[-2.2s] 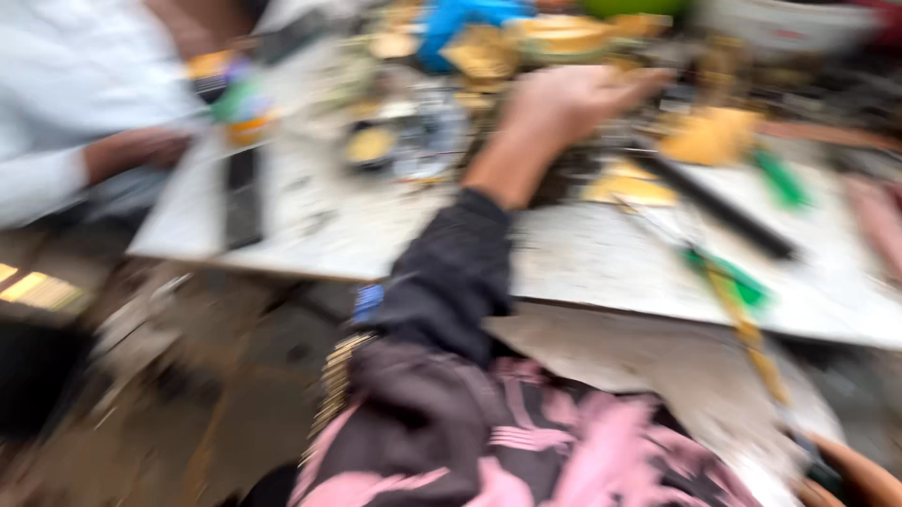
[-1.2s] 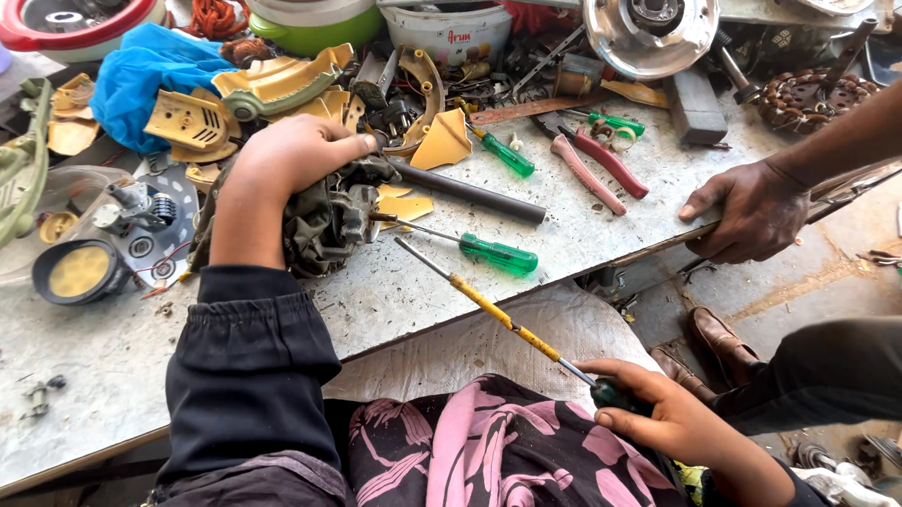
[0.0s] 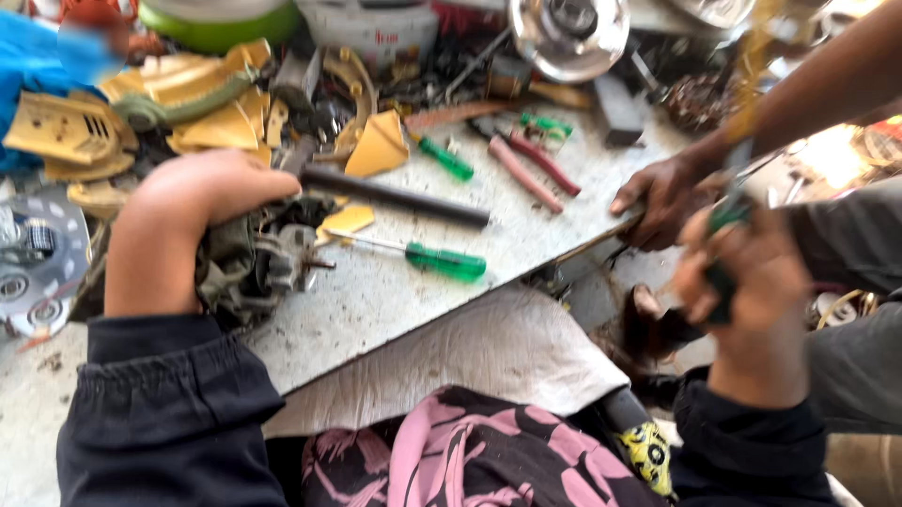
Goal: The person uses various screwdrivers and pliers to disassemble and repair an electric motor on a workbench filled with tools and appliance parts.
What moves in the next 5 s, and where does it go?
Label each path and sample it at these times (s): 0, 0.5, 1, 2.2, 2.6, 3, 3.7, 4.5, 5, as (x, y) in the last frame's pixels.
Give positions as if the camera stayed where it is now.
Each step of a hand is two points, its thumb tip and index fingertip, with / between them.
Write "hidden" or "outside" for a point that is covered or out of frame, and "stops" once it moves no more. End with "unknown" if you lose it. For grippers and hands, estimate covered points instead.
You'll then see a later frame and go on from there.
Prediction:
long screwdriver with yellow-sleeved shaft and green handle: (744, 113) (500, 239) (509, 250) (483, 309) (477, 310) (477, 312) (478, 314) (473, 354) (455, 355)
electric motor wrapped in olive cloth: (247, 261) (239, 248) (249, 238) (262, 248) (263, 245) (262, 243) (257, 254) stops
left hand: (292, 185)/(263, 192) (290, 199)/(256, 207) (284, 197)/(252, 206) (305, 178)/(282, 184) (300, 179)/(285, 184) (298, 132)/(268, 148) (301, 187)/(285, 181) (274, 187)/(254, 185) unknown
right hand: (721, 237)/(702, 212) (560, 329)/(534, 297) (566, 339)/(536, 307) (556, 396)/(525, 352) (553, 395)/(521, 354) (553, 395)/(524, 353) (556, 396)/(527, 354) (564, 420)/(536, 382) (543, 423)/(513, 390)

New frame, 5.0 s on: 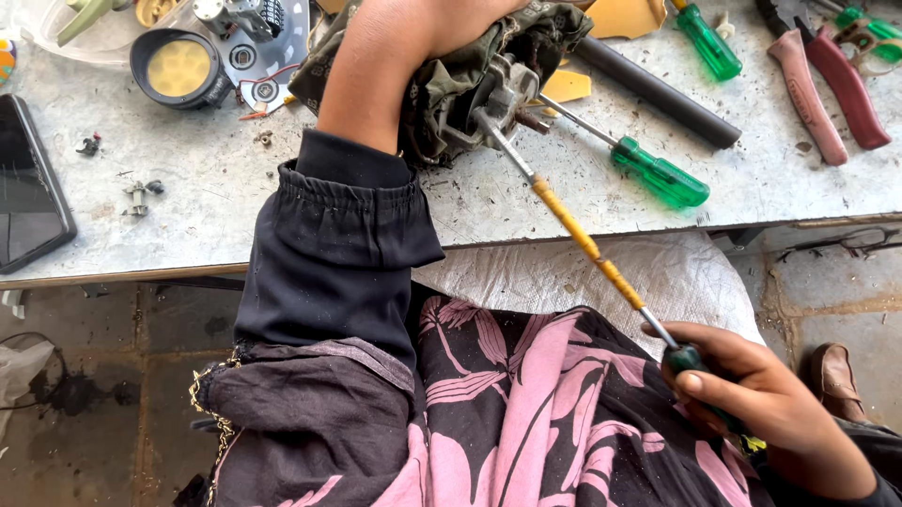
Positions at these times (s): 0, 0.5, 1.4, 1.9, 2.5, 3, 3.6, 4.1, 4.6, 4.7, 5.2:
long screwdriver with yellow-sleeved shaft and green handle: (612, 273) (597, 263) (636, 268) (634, 251) (643, 276) (623, 263) (653, 251) (671, 255) (673, 278) (675, 274) (662, 265)
right hand: (686, 381)/(661, 334) (687, 361)/(644, 325) (741, 367)/(696, 326) (728, 369)/(704, 296) (747, 377)/(706, 334) (725, 353)/(681, 323) (757, 346)/(681, 306) (807, 337)/(735, 317) (788, 375)/(756, 337) (777, 379)/(752, 336) (750, 382)/(741, 305)

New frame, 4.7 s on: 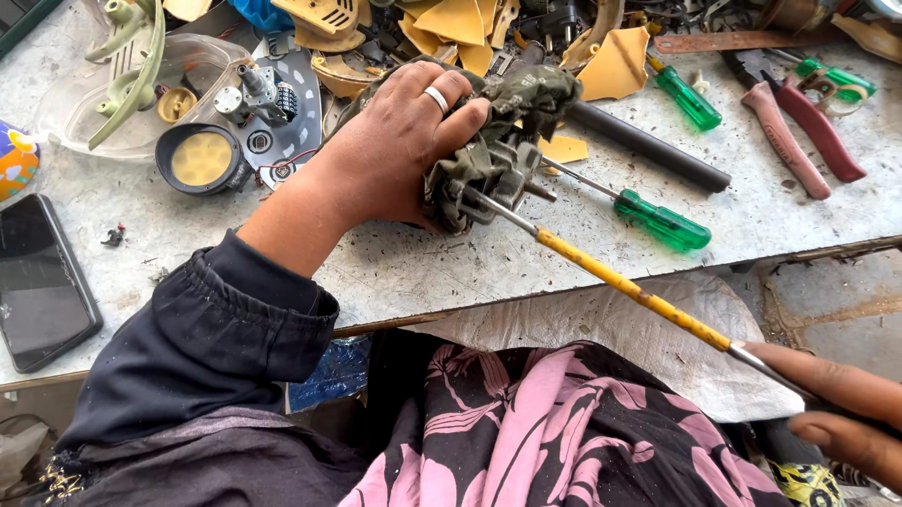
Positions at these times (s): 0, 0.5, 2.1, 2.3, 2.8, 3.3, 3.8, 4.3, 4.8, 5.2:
long screwdriver with yellow-sleeved shaft and green handle: (674, 315) (661, 310) (597, 241) (723, 116) stops
short screwdriver with green handle: (624, 201) (624, 201) (624, 201) (624, 201) (624, 201) (697, 225) (619, 230) (627, 219) (626, 222) (632, 232)
electric motor wrapped in olive cloth: (465, 155) (466, 151) (427, 137) (427, 137) (427, 137) (427, 137) (474, 139) (480, 141) (481, 162) (484, 168)
left hand: (444, 219)/(484, 103) (450, 221)/(482, 98) (605, 314)/(607, 236) (638, 419)/(661, 354) unknown
right hand: (787, 415)/(755, 369) (762, 421)/(741, 342) (648, 348)/(642, 320) (750, 262)/(767, 227) (654, 231)/(671, 185) (708, 248)/(692, 216) (634, 246)/(608, 217) (637, 237)/(613, 201) (613, 247)/(585, 205) (651, 279)/(594, 217)

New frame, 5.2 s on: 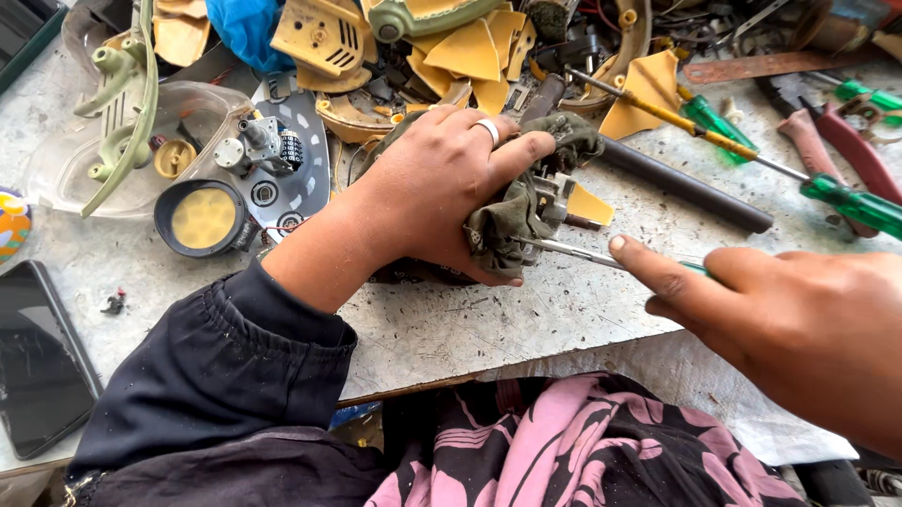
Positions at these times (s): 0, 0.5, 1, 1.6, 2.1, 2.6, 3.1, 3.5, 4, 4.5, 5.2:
short screwdriver with green handle: (669, 268) (663, 267) (642, 299) hidden hidden hidden (532, 417) (875, 331) hidden hidden (597, 454)
electric motor wrapped in olive cloth: (500, 197) (503, 194) (497, 184) (485, 173) (488, 177) (486, 176) (487, 173) (469, 159) (450, 152) (475, 146) (502, 142)
left hand: (511, 282)/(545, 135) (514, 281)/(549, 125) (521, 268)/(538, 106) (529, 251)/(547, 94) (527, 250)/(545, 99) (530, 252)/(555, 95) (524, 252)/(543, 97) (503, 235)/(515, 93) (479, 221)/(493, 74) (506, 227)/(531, 69) (543, 229)/(558, 53)
right hand: (694, 318)/(626, 250) (657, 310)/(609, 238) (629, 330)/(603, 279) outside/(482, 479) outside/(503, 486) (533, 471)/(500, 445) (574, 475)/(540, 403) (818, 370)/(850, 277) (693, 471)/(666, 430) (657, 472)/(629, 439) (610, 473)/(560, 428)

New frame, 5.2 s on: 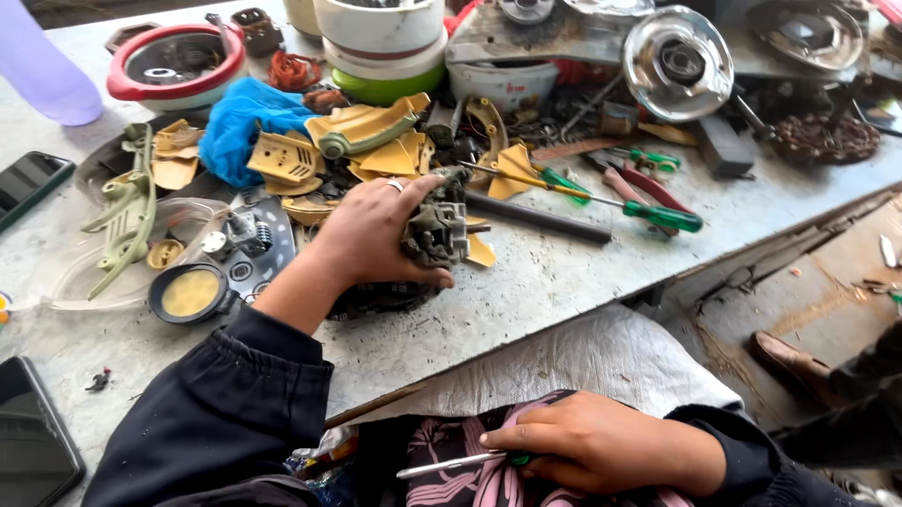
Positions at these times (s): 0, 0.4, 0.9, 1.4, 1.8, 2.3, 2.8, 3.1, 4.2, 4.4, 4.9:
short screwdriver with green handle: (514, 455) (525, 384) (529, 260) (550, 310) (536, 317) (546, 310) (558, 301) (546, 301) (546, 315) (543, 298) (545, 266)
electric motor wrapped in olive cloth: (416, 239) (417, 247) (426, 243) (408, 252) (417, 259) stops
left hand: (449, 290)/(438, 175) (451, 300)/(442, 169) (428, 297)/(435, 169) (421, 322)/(414, 175) (437, 329)/(428, 191) (434, 331)/(438, 205) (444, 328)/(438, 217) (446, 325)/(439, 217) (439, 327)/(441, 223) (441, 325)/(440, 222) (442, 329)/(434, 184)
right hand: (531, 478)/(483, 442) (539, 410)/(505, 370) (530, 284)/(522, 243) (558, 328)/(539, 307) (551, 328)/(527, 312) (558, 322)/(537, 306) (563, 328)/(538, 297) (550, 331)/(511, 286) (542, 346)/(511, 297) (553, 334)/(506, 287) (542, 292)/(520, 251)

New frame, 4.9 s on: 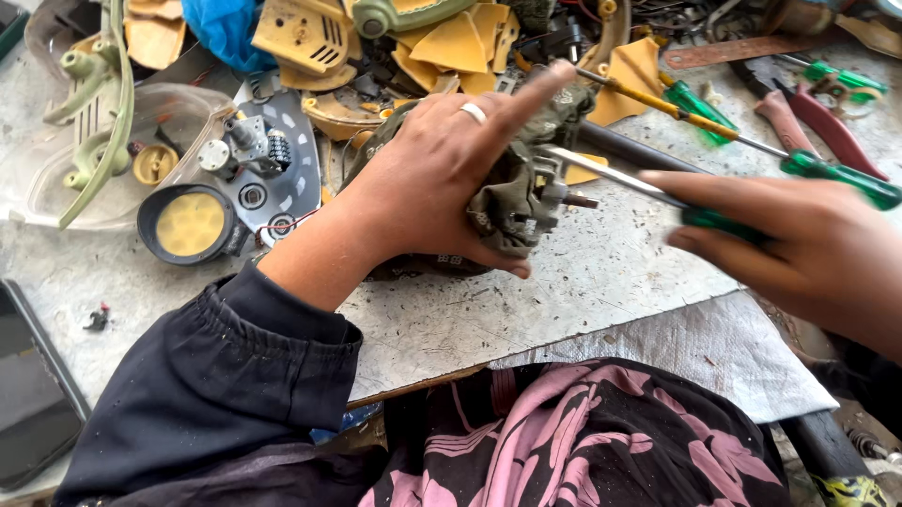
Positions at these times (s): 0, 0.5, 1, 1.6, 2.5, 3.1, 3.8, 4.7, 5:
short screwdriver with green handle: (685, 210) (686, 201) (663, 283) (646, 268) (688, 257) (688, 271) (661, 275) (723, 103) (727, 82)
electric motor wrapped in olive cloth: (493, 190) (496, 184) (502, 182) (498, 183) (508, 183) (507, 192) (496, 188) (512, 176) (507, 165)
left hand: (520, 279)/(550, 69) (515, 275)/(539, 131) (525, 278)/(515, 130) (512, 282)/(534, 61) (537, 268)/(564, 86) (536, 271)/(566, 119) (530, 264)/(553, 119) (488, 148)/(535, 103) (485, 145)/(533, 99)
right hand: (670, 247)/(647, 182) (694, 239)/(684, 183) (693, 308)/(665, 268) (674, 283)/(639, 253) (690, 274)/(659, 246) (687, 306)/(642, 243) (653, 299)/(618, 249) (802, 86)/(821, 51) (767, 86)/(778, 66)

